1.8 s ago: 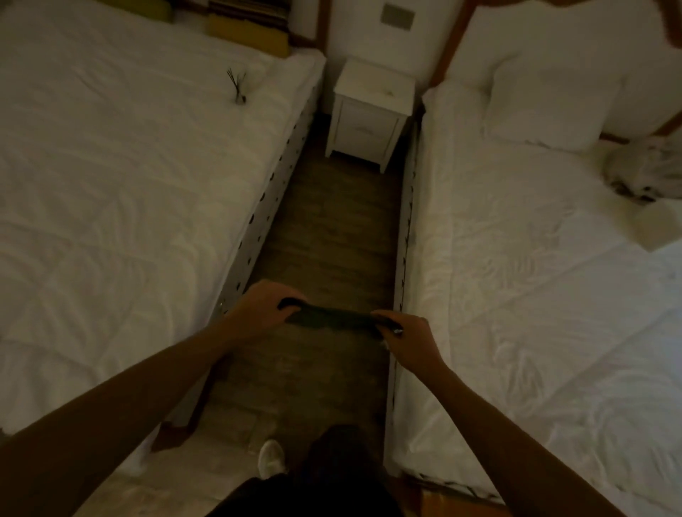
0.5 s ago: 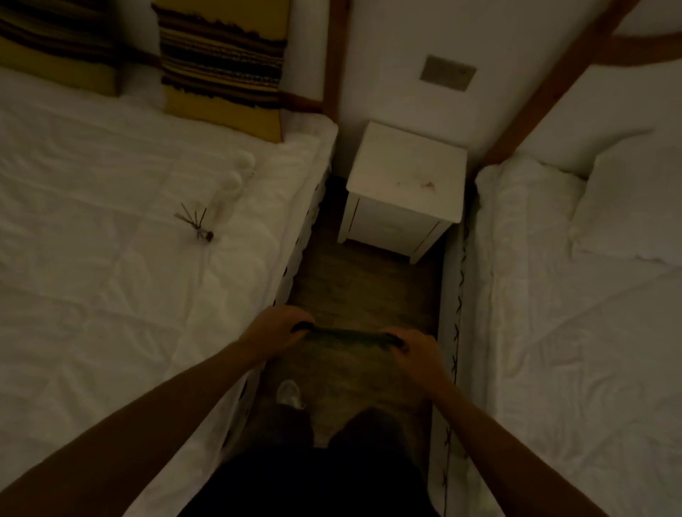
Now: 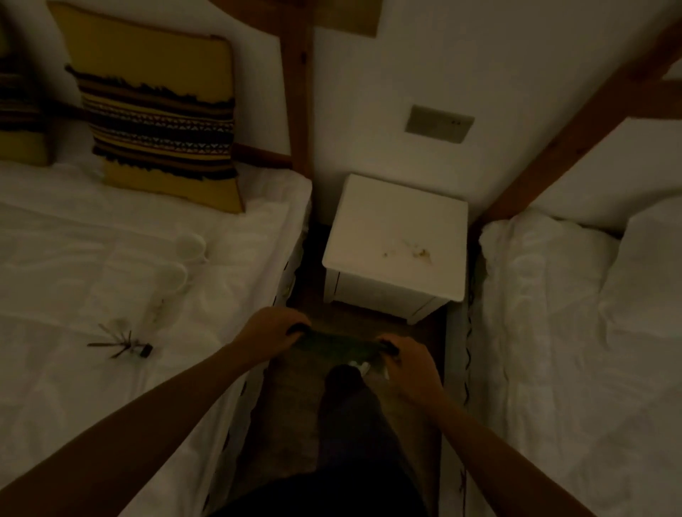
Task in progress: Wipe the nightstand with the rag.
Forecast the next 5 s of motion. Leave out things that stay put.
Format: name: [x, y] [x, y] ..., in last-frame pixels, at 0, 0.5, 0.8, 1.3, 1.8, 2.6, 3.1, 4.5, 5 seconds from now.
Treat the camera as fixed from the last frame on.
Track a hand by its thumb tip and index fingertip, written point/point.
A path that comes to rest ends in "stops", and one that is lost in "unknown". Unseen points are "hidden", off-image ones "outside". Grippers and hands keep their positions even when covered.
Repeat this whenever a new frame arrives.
dark green rag: [341, 346] [374, 216] [364, 245] [364, 246] [369, 197] [396, 267] [431, 217] [456, 231] [452, 269]
left hand: [299, 333]/[309, 323] [347, 206]/[351, 204] [335, 254]/[341, 250] [335, 219]/[331, 217] [351, 212]/[346, 202] [378, 225]/[375, 215] [399, 236]/[398, 220] [397, 240]/[405, 226] [398, 240]/[406, 225]
right hand: [381, 354]/[375, 346] [404, 225]/[399, 221] [394, 275]/[388, 265] [346, 266]/[334, 252] [350, 203]/[344, 191] [376, 279]/[365, 266] [413, 215]/[411, 203] [450, 216]/[461, 209] [449, 264]/[462, 255]

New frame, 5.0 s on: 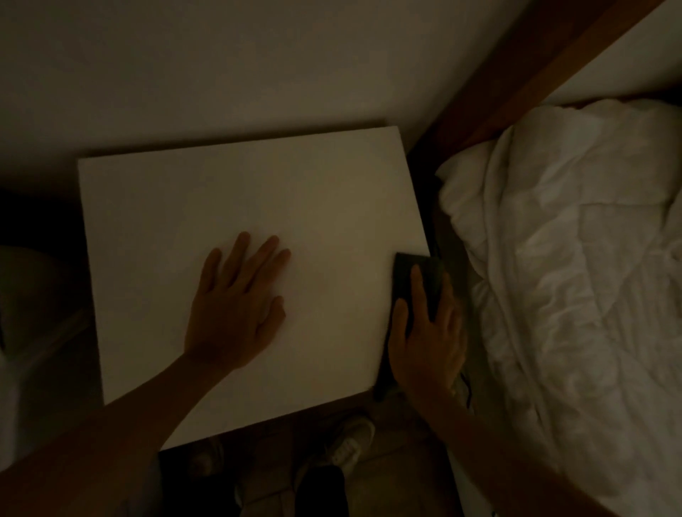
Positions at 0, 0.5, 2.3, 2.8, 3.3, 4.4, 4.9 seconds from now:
dark green rag: [413, 314] [361, 232] outside outside outside hidden hidden
left hand: [276, 297]/[279, 250] [270, 288]/[266, 241] outside outside outside unknown
right hand: [403, 304]/[423, 272] [321, 232]/[311, 199] unknown

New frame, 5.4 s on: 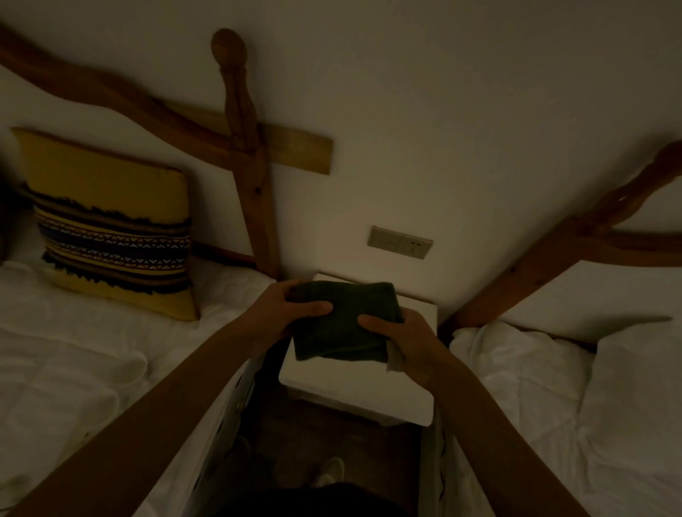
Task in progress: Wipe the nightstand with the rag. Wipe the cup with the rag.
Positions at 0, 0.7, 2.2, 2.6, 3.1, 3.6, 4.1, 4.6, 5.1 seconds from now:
dark green rag: [344, 321] [351, 328] [191, 352] [193, 353] [94, 210] [88, 1] outside outside outside
white cup with handle: [129, 368] [129, 368] [129, 368] [131, 362] [88, 212] outside outside outside outside
left hand: [330, 307]/[329, 291] [297, 309]/[313, 306] [145, 346]/[121, 347] [150, 370]/[114, 356] [73, 193]/[106, 199] outside outside outside outside
right hand: [357, 321]/[360, 312] [388, 328]/[369, 315] [190, 361]/[184, 337] [189, 360]/[190, 340] [85, 231]/[90, 183] [100, 46]/outside outside outside outside

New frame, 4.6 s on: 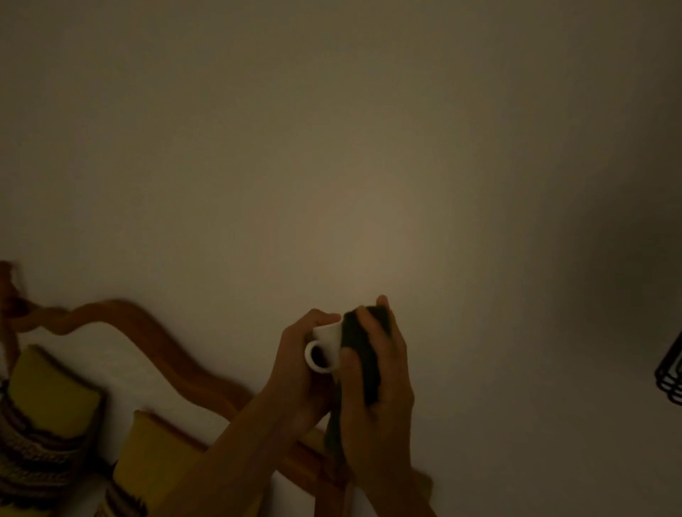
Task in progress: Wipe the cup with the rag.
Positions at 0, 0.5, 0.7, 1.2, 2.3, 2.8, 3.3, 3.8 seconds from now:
dark green rag: [359, 368] [379, 387] [393, 388] [427, 407] [429, 441] [434, 419] [415, 452] [436, 439]
white cup with handle: [330, 345] [364, 338] [385, 337] [405, 347] [397, 367] [388, 377] [390, 403] [363, 389]
left hand: [340, 324]/[340, 343] [338, 273]/[368, 297] [403, 309]/[381, 292] [374, 285]/[423, 309] [427, 372]/[424, 311] [393, 373]/[399, 330] [419, 415]/[400, 346] [385, 368]/[375, 341]
right hand: [353, 345]/[359, 305] [406, 318]/[410, 298] [436, 335]/[444, 313] [447, 334]/[473, 299] [432, 357]/[408, 337] [461, 367]/[440, 347] [450, 363]/[413, 368] [466, 385]/[445, 377]

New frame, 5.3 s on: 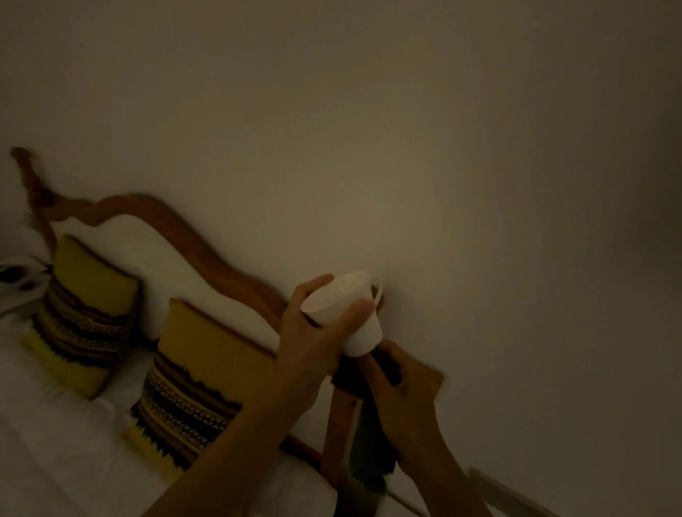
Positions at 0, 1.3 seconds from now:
dark green rag: [369, 416] outside
white cup with handle: [346, 312] outside
left hand: [371, 307]/[334, 276] outside
right hand: [360, 348]/[360, 346] outside

